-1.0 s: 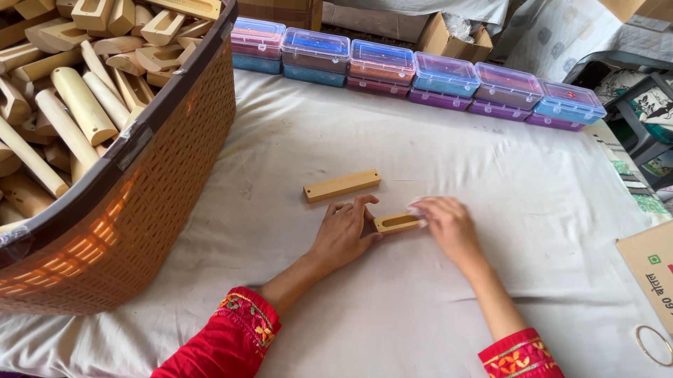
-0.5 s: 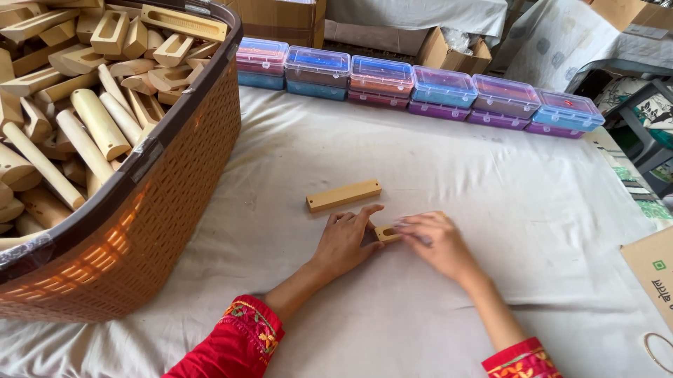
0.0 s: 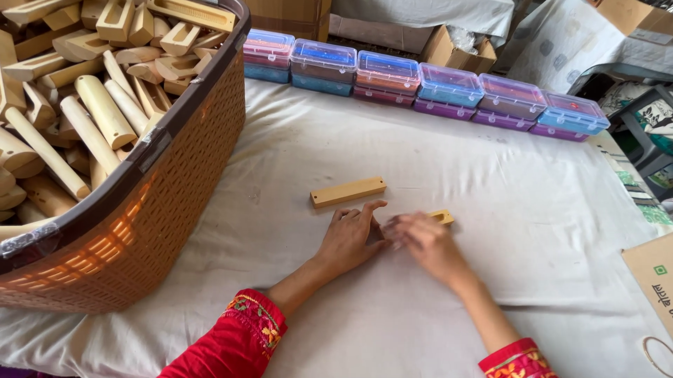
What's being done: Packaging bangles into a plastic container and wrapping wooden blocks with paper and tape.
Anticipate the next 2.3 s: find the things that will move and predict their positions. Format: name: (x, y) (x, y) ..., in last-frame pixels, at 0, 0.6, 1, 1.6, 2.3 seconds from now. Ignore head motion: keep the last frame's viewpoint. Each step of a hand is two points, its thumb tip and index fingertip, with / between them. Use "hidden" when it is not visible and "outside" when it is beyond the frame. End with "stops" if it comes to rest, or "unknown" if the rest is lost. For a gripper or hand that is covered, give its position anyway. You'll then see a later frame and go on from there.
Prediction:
small white cloth: (393, 231) (433, 213) (409, 222) (429, 213) (465, 210)
left hand: (384, 244)/(382, 203) (391, 241)/(380, 228) (380, 235)/(378, 204) (380, 236)/(379, 205) (385, 232)/(381, 221)
right hand: (404, 236)/(400, 225) (434, 225)/(427, 212) (419, 233)/(412, 222) (426, 224)/(419, 213) (465, 216)/(461, 205)

